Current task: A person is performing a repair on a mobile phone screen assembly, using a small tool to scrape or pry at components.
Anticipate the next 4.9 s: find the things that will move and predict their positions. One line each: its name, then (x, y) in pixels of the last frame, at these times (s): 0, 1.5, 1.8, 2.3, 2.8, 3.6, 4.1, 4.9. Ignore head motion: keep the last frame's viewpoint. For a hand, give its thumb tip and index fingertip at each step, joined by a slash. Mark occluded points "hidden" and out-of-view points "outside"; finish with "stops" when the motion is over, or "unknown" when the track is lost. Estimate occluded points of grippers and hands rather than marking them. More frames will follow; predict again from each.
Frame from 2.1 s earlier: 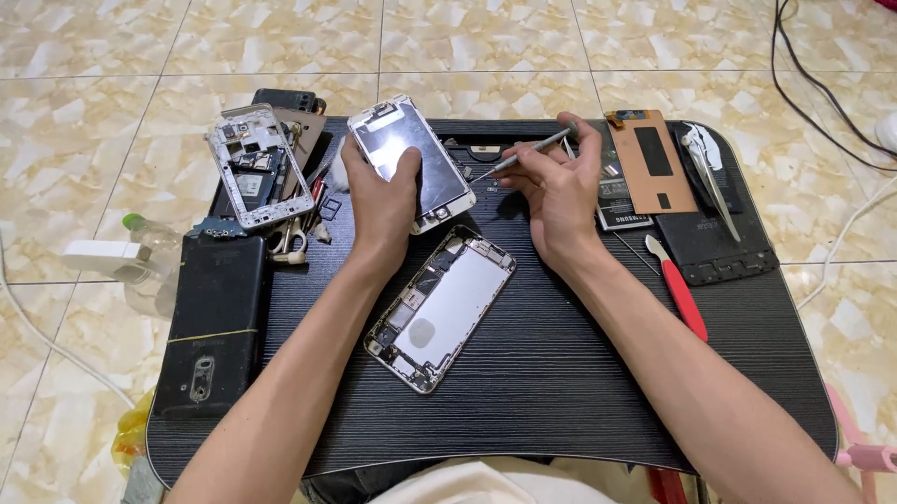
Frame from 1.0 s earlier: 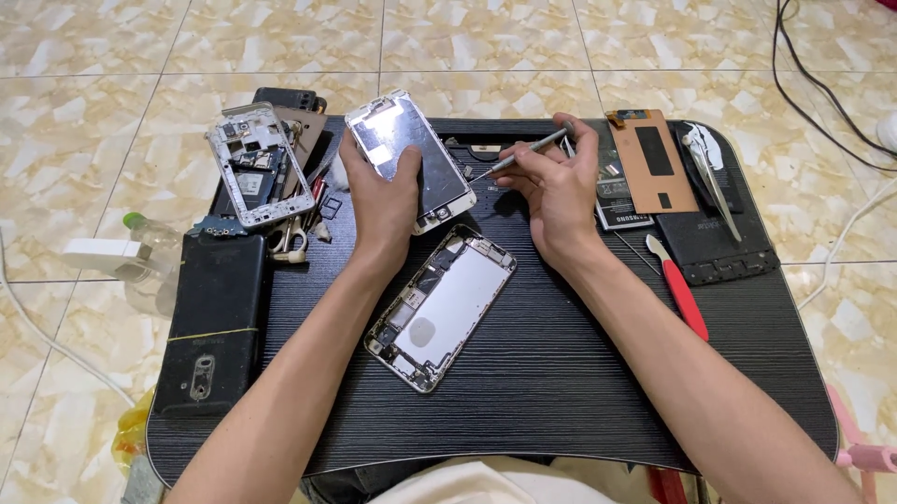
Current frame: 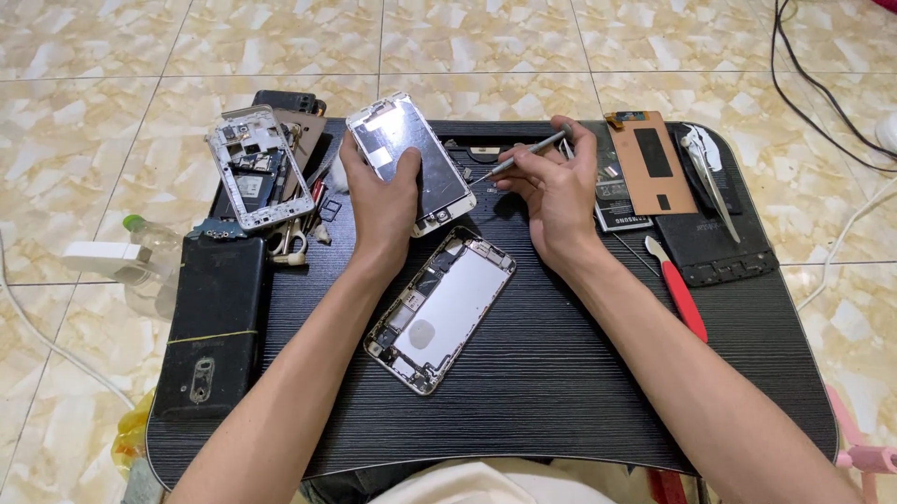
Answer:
left hand: (417, 157)/(352, 135) (406, 140)/(367, 119) (407, 140)/(367, 117) (406, 145)/(365, 123) (415, 145)/(362, 126) (403, 151)/(356, 132) stops

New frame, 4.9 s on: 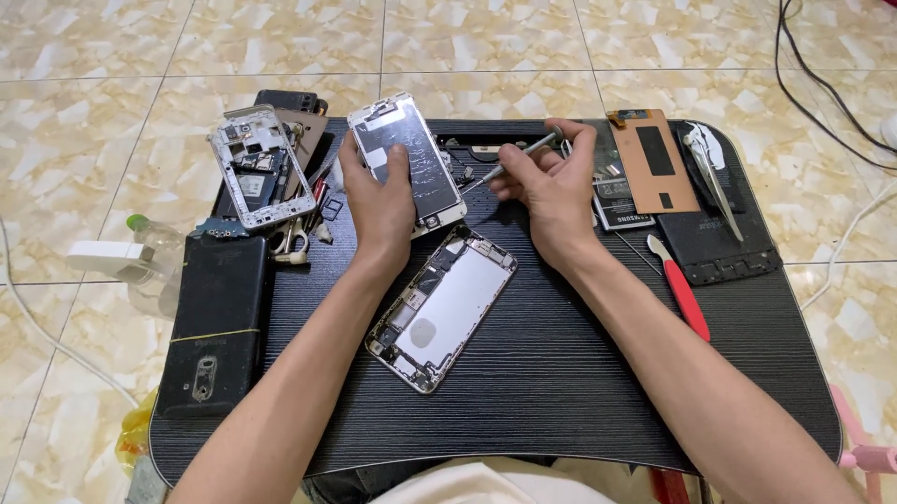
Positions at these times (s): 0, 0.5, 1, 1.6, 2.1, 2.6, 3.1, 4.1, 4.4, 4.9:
silver precision screwdriver: (512, 162) (512, 162) (511, 163) (512, 165) (511, 164) (510, 163) (511, 162) (511, 162) (535, 152) (534, 151)
right hand: (510, 149)/(552, 122) (506, 149)/(552, 126) (507, 153)/(550, 125) (503, 149)/(550, 131) (505, 149)/(549, 130) (508, 154)/(548, 125) (511, 146)/(552, 125) (506, 153)/(550, 125) (523, 146)/(573, 109) (523, 148)/(570, 108)

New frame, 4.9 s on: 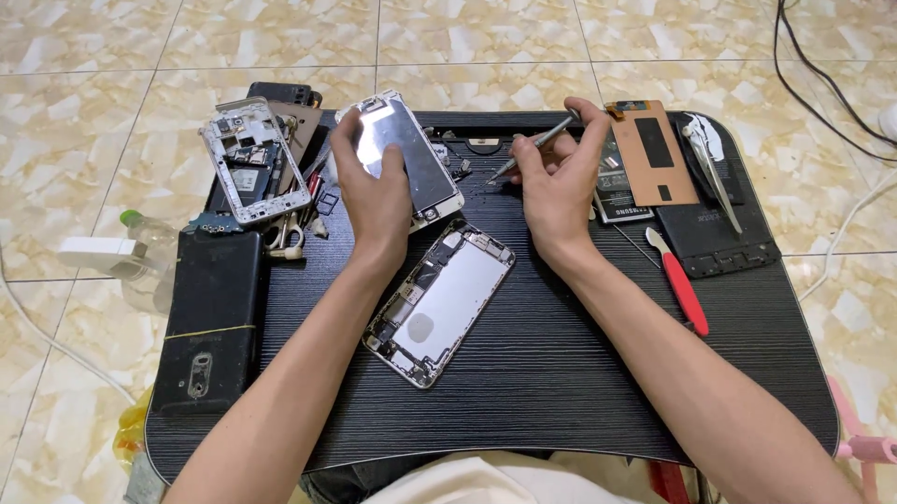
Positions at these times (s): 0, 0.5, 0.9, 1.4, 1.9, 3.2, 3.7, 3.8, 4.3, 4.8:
white phone screen assembly: (401, 158) (401, 160) (404, 160) (420, 163) (424, 164) stops
left hand: (395, 153)/(353, 113) (395, 155)/(385, 123) (422, 153)/(422, 135) (455, 169)/(451, 147) (462, 168)/(456, 156) (464, 163)/(459, 151) (463, 163)/(460, 151) (465, 164)/(459, 152) (470, 163)/(458, 147) (460, 160)/(458, 148)
right hand: (522, 142)/(569, 101) (524, 138)/(573, 100) (522, 141)/(572, 102) (534, 126)/(580, 110) stops

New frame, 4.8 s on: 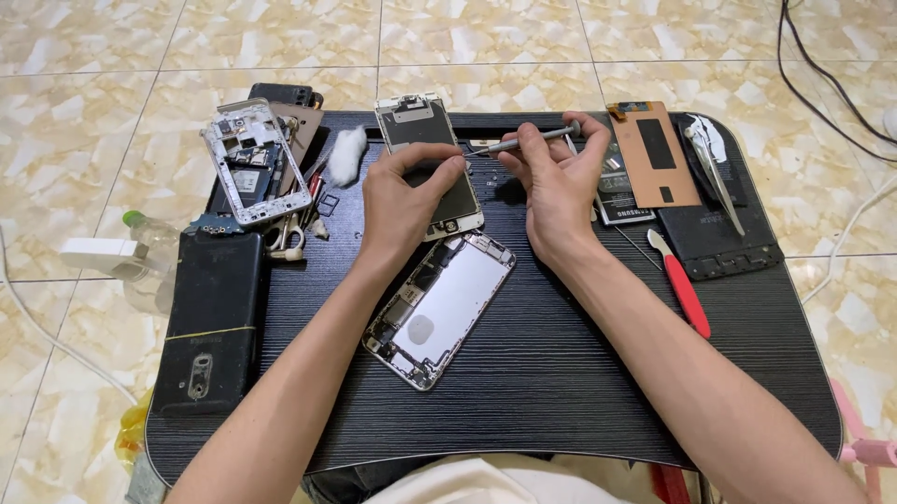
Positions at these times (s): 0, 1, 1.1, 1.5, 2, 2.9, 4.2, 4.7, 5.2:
left hand: (461, 161)/(458, 148) (446, 157)/(449, 148) (440, 154)/(445, 146) (436, 151)/(442, 144) (418, 148)/(429, 140) (412, 146)/(422, 143) (408, 145)/(421, 142) (396, 142)/(411, 136) (394, 143)/(411, 136)
right hand: (529, 124)/(569, 115) (538, 129)/(583, 111) (540, 127)/(585, 109) (537, 130)/(579, 107) (532, 135)/(569, 107) (535, 140)/(567, 108) (526, 142)/(557, 105) (531, 133)/(570, 102) (546, 131)/(582, 104)

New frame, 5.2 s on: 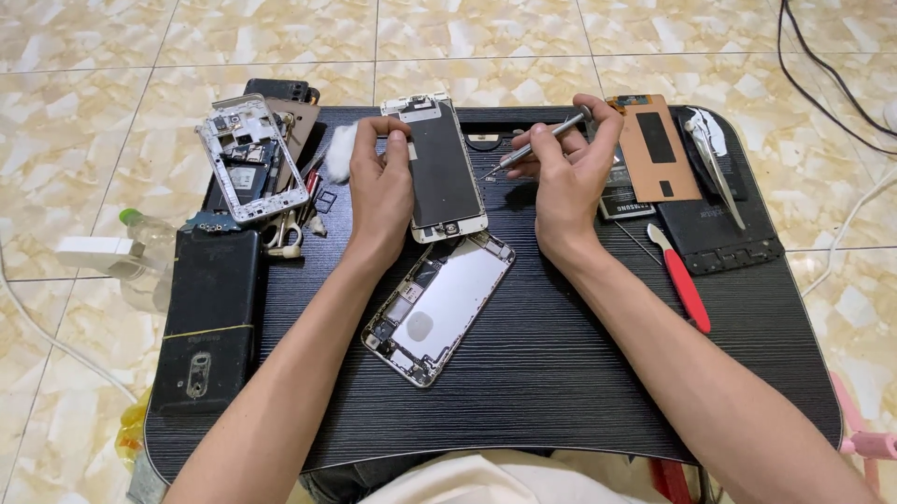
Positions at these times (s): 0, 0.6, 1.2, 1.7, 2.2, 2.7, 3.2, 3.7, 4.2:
left hand: (391, 138)/(408, 131) (401, 136)/(411, 131) (402, 137)/(409, 132) (399, 137)/(407, 131) (397, 135)/(405, 131) (399, 139)/(403, 132) (400, 135)/(400, 131) (441, 145)/(445, 140) (450, 147)/(453, 137)
right hand: (545, 126)/(582, 97) (541, 126)/(575, 97) (539, 126)/(572, 96) (537, 129)/(571, 96) (537, 128)/(564, 93) (529, 133)/(555, 95) (521, 135)/(548, 97) (542, 121)/(573, 97) (525, 128)/(573, 104)

